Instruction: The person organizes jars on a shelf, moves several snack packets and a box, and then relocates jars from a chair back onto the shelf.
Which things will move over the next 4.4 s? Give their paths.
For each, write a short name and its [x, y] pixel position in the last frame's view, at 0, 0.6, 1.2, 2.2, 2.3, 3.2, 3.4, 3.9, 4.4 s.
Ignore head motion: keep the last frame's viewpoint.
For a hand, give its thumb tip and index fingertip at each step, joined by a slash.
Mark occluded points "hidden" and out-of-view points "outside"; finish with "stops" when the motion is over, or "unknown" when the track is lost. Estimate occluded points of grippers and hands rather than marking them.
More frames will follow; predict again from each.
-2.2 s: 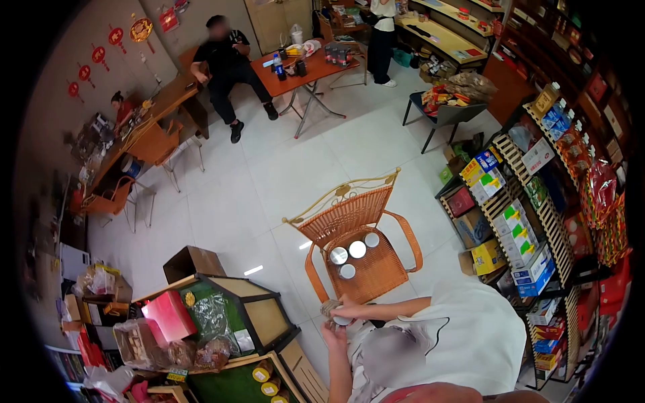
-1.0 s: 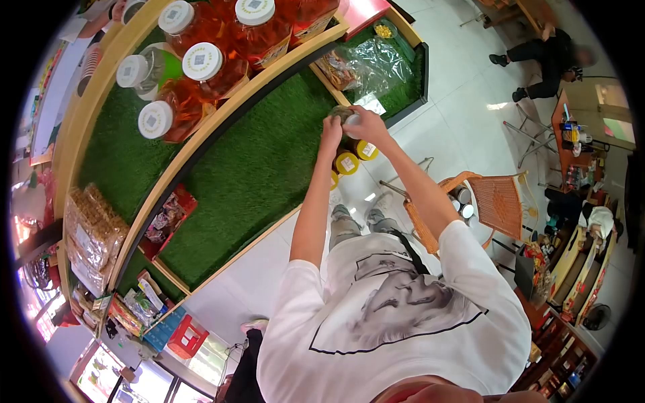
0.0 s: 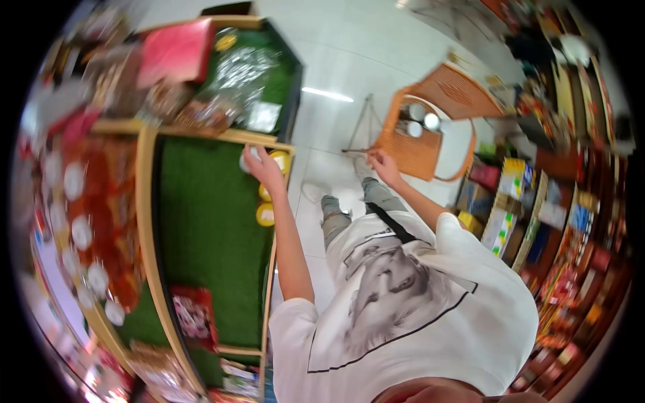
small clear jar with pale grey lid: [410, 128] [410, 128] [411, 138] [232, 199] [234, 195] [249, 183] stops
left hand: [261, 146]/[250, 143] [420, 132]/[415, 128] [421, 143]/[416, 139] [224, 208]/[230, 199] [228, 201]/[234, 192] [234, 202]/[233, 200] [239, 201]/[236, 198] [251, 199]/[239, 196] [329, 171]/[317, 157]
right hand: [371, 158]/[369, 153] [437, 129]/[431, 134] [417, 141]/[412, 144] [244, 218]/[223, 205] [246, 212]/[226, 202] unknown

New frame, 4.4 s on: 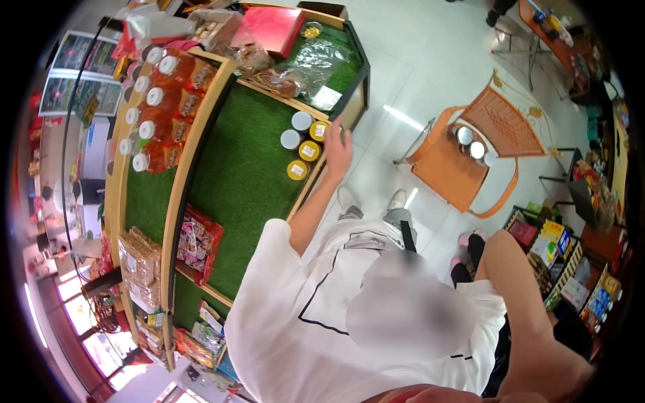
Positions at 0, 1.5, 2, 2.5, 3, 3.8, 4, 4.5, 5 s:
small clear jar with pale grey lid: [487, 159] [455, 193] [307, 195] [270, 167] [281, 158] stops
clear jar with shiny silver lid: [475, 150] [475, 150] [475, 150] [475, 150] [475, 150] [475, 150] [475, 150] [475, 149] [439, 182]
left hand: [349, 134]/[341, 119] [467, 193]/[466, 188] [316, 213]/[311, 202] [256, 172]/[261, 167] [270, 155]/[274, 153] [343, 138]/[340, 125] [438, 160]/[439, 156] [477, 152]/[473, 145] [444, 167]/[442, 165]

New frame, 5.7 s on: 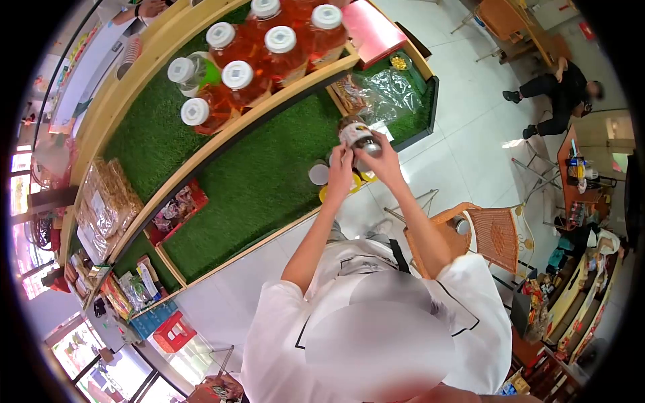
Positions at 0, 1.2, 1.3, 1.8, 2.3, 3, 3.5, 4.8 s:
clear jar with shiny silver lid: [360, 139] [338, 131] stops
clear jar with shiny silver lid: [461, 226] [461, 226] [461, 226] [458, 224] [437, 228] [310, 148] [318, 144] [318, 136]
left hand: [349, 152]/[348, 146] [451, 215]/[452, 207] [458, 233]/[457, 228] [467, 228]/[468, 222] [442, 241]/[438, 227] [291, 145]/[303, 146] [304, 132]/[316, 138] [284, 300]/[278, 301]
right hand: [360, 152]/[374, 134] [439, 236]/[433, 236] [450, 242]/[444, 243] [469, 226]/[465, 223] [451, 237]/[454, 235] [301, 162]/[300, 141] [311, 164]/[310, 143] [398, 245]/[397, 239]

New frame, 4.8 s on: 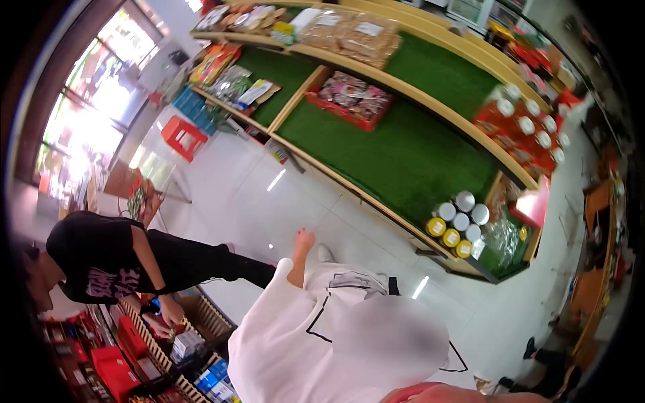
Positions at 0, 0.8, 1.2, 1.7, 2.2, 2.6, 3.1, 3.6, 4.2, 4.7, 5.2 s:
clear jar with white patterned lid: hidden hidden hidden [201, 23] [201, 23] [201, 23] [201, 23] [201, 23] [201, 23] [201, 22] [183, 26]
left hand: [315, 232]/[306, 227] [248, 213]/[246, 215] [227, 211]/[228, 216] [208, 184]/[210, 190] [210, 128]/[211, 131] [206, 113]/[207, 117] [199, 99]/[201, 102] [198, 82]/[200, 83] [185, 37]/[186, 35] [195, 22]/[199, 20] [176, 27]/[178, 24]
right hand: [407, 311]/[410, 307] [345, 215]/[349, 217] [307, 160]/[310, 163] [284, 150]/[289, 154] [270, 164]/[273, 168] [257, 108]/[258, 112] [235, 100]/[247, 101] [220, 91]/[227, 93] [188, 46]/[194, 43] [188, 24]/[200, 22] [173, 33]/[181, 27]

